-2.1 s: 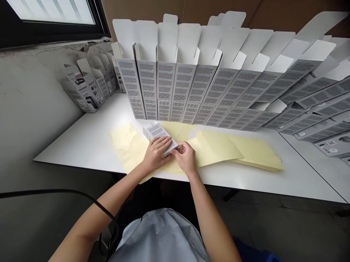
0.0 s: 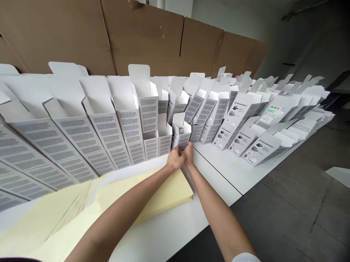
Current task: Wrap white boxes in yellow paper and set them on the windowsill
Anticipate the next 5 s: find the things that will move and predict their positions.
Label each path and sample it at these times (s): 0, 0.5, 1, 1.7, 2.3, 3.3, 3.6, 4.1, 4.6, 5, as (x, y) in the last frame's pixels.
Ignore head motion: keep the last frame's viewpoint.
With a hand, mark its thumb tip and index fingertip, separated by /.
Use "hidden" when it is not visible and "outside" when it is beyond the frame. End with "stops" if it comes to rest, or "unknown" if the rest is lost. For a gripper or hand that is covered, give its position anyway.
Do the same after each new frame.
glossy yellow paper sheet: (109, 204) (109, 204) (109, 204) (109, 204) (109, 204) (109, 204) (109, 204) (104, 229) (114, 227) (104, 226)
left hand: (183, 156)/(181, 149) (178, 158)/(177, 152) (129, 188)/(136, 178) outside outside unknown
right hand: (176, 149)/(185, 144) (175, 154)/(186, 140) (139, 180)/(145, 171) outside outside unknown

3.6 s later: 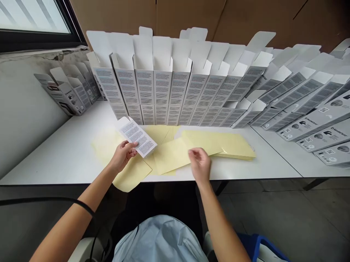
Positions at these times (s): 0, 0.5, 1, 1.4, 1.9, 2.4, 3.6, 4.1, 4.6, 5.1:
white printed carton: (137, 137) (146, 136) stops
glossy yellow paper sheet: (183, 153) (186, 153) (192, 154) (192, 150) (196, 150) (195, 156) (194, 156) (189, 151) stops
left hand: (138, 143)/(137, 140) (144, 135)/(127, 127) (191, 137)/(189, 134) (196, 135)/(191, 135) (195, 136)/(194, 130) (207, 147)/(208, 148) (201, 138)/(203, 140) (185, 149)/(187, 150) (158, 148)/(155, 135) (156, 147)/(154, 136)
right hand: (190, 150)/(189, 153) (202, 153)/(202, 159) (203, 159)/(201, 163) (207, 156)/(206, 155) (209, 151)/(207, 152) (207, 151)/(205, 149) (218, 147)/(217, 161) (193, 146)/(193, 152) (172, 139)/(172, 144) (158, 138)/(161, 143)

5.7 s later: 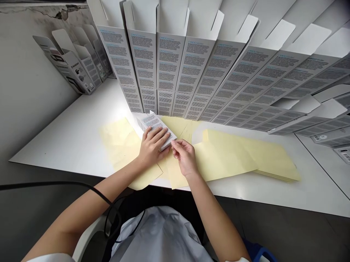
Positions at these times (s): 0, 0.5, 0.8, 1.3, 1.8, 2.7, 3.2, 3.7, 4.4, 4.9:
right hand: (172, 141)/(173, 147) (172, 142)/(174, 148) (172, 142)/(173, 147) (171, 142)/(172, 146) (171, 142)/(173, 147) (166, 140)/(172, 136) stops

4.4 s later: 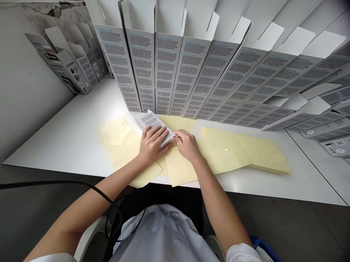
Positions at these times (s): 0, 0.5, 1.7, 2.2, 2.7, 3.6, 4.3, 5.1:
white printed carton: (156, 130) (156, 130) (160, 128) (340, 135) outside (315, 121) stops
left hand: (170, 143)/(170, 132) (170, 144)/(169, 132) (165, 131)/(152, 124) (328, 161)/(330, 118) (336, 151)/(333, 150) (310, 144)/(305, 138) (167, 122)/(169, 122) (82, 95)/(73, 90)
right hand: (174, 137)/(171, 138) (168, 142)/(170, 137) (176, 142)/(173, 143) (301, 158)/(347, 151) (322, 141)/(341, 145) unknown

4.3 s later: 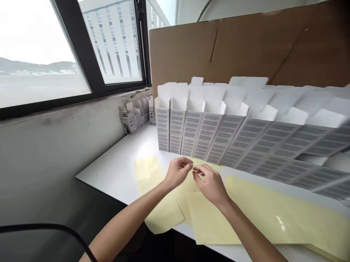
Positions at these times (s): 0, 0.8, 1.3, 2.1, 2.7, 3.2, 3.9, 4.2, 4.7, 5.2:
white printed carton: (129, 121) (128, 120) (129, 121) (164, 156) (181, 173) (189, 177) (193, 173) stops
glossy yellow paper sheet: (252, 218) (252, 218) (252, 218) (252, 218) (252, 218) (252, 218) (248, 219) (253, 225) (254, 219) (260, 226)
left hand: (193, 165)/(195, 166) (132, 135)/(128, 132) (134, 129)/(129, 128) (165, 162)/(162, 158) (183, 178)/(180, 172) (180, 175)/(172, 163) (248, 215)/(236, 188) (246, 209)/(243, 194) (242, 205)/(238, 192) (247, 212)/(252, 195)
right hand: (196, 171)/(194, 172) (134, 135)/(133, 129) (133, 136)/(137, 128) (169, 179)/(186, 166) (192, 193)/(198, 181) (192, 197)/(201, 182) (268, 235)/(265, 229) (267, 228)/(273, 214) (270, 231)/(268, 219) (273, 226)/(278, 219)

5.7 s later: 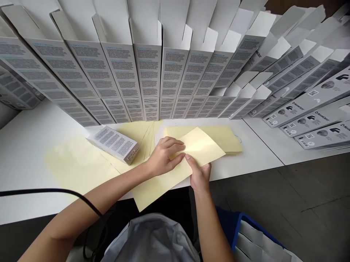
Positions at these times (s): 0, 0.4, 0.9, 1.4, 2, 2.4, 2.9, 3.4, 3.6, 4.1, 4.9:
glossy yellow paper sheet: (179, 164) (171, 169) (173, 170) (175, 160) (172, 158) stops
left hand: (184, 155)/(186, 149) (183, 151)/(183, 155) (186, 147)/(186, 149) (178, 134)/(176, 137) (156, 157)/(159, 156) (139, 162)/(135, 152) (132, 154)/(130, 143) stops
right hand: (187, 155)/(190, 145) (186, 155)/(185, 150) (189, 155)/(189, 148) (199, 153)/(196, 164) (170, 146)/(168, 155) (158, 154)/(161, 159) (139, 145)/(144, 151) (130, 148)/(135, 151) (128, 149)/(134, 153) stops

